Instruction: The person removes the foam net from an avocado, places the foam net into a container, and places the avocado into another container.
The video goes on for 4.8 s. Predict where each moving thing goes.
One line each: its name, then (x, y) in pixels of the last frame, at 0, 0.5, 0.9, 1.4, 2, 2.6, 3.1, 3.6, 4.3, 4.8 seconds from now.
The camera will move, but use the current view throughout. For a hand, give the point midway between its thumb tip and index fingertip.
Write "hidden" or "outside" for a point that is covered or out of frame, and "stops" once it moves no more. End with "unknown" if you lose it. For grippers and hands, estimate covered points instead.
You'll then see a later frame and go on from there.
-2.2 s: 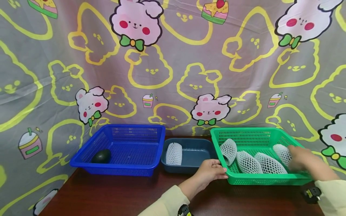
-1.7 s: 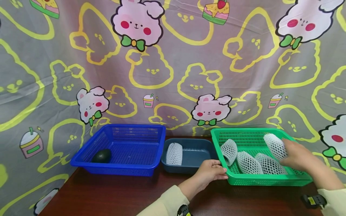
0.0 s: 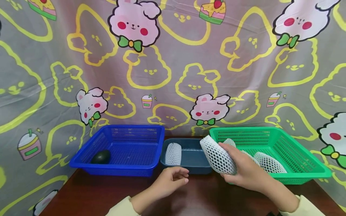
white foam net: (217, 155) (202, 171) (194, 184) (189, 190) (188, 192) (190, 193) stops
dark green avocado: (219, 158) (204, 173) (196, 186) (191, 192) (190, 192) stops
left hand: (189, 177) (176, 181) (172, 182) (171, 183) (174, 188) (175, 190) (177, 193) (177, 189) (178, 196) (180, 195)
right hand: (219, 160) (205, 175) (197, 187) (193, 193) (192, 193) (196, 191) (199, 194) (198, 195) stops

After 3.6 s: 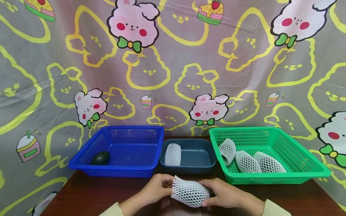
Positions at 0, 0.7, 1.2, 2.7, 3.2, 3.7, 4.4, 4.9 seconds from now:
white foam net: (190, 193) (190, 194) (190, 194) (191, 193) (191, 193) (189, 194) (193, 190) (199, 177)
dark green avocado: (191, 193) (190, 195) (189, 195) (173, 192) (173, 193) (173, 192) (171, 191) (168, 190)
left hand: (177, 190) (178, 197) (180, 196) (174, 192) (173, 193) (174, 193) (169, 191) (165, 190)
right hand: (198, 195) (198, 197) (198, 197) (206, 194) (201, 194) (194, 195) (199, 190) (206, 177)

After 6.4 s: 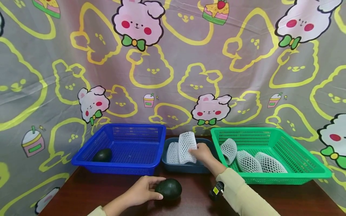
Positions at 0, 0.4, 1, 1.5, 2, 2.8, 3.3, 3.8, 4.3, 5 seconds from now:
dark green avocado: (168, 190) (169, 189) (168, 189) (168, 188) (166, 185) (157, 168) (145, 154) (131, 146) (121, 146) (118, 144)
left hand: (165, 189) (165, 189) (164, 188) (164, 188) (162, 185) (153, 168) (140, 155) (127, 147) (118, 147) (114, 146)
right hand: (191, 151) (193, 154) (195, 154) (195, 152) (193, 152) (175, 152) (161, 156) (158, 156) stops

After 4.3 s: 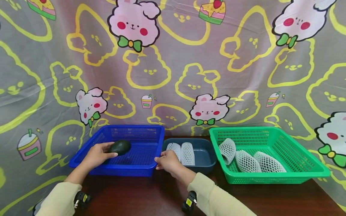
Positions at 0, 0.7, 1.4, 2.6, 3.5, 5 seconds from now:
dark green avocado: (119, 148) (117, 146) (120, 146) (120, 150) (121, 153) (124, 156)

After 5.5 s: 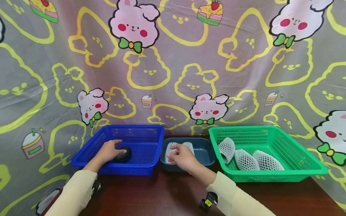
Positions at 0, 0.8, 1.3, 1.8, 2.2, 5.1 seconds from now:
left hand: (123, 147) (150, 146) (168, 149) (191, 159) (210, 165) (224, 166)
right hand: (168, 152) (196, 146) (213, 144) (229, 142) (245, 144) unknown

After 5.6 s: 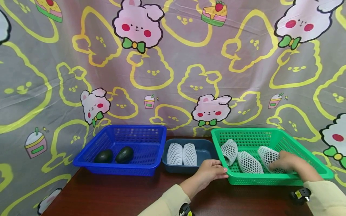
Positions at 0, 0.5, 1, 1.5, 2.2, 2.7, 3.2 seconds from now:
avocado wrapped in white foam net: hidden (270, 151) (259, 144) (247, 146) (227, 154) (214, 163) (201, 177)
left hand: (227, 168) (227, 168) (221, 168) (208, 170) (191, 174) (182, 180) (179, 180)

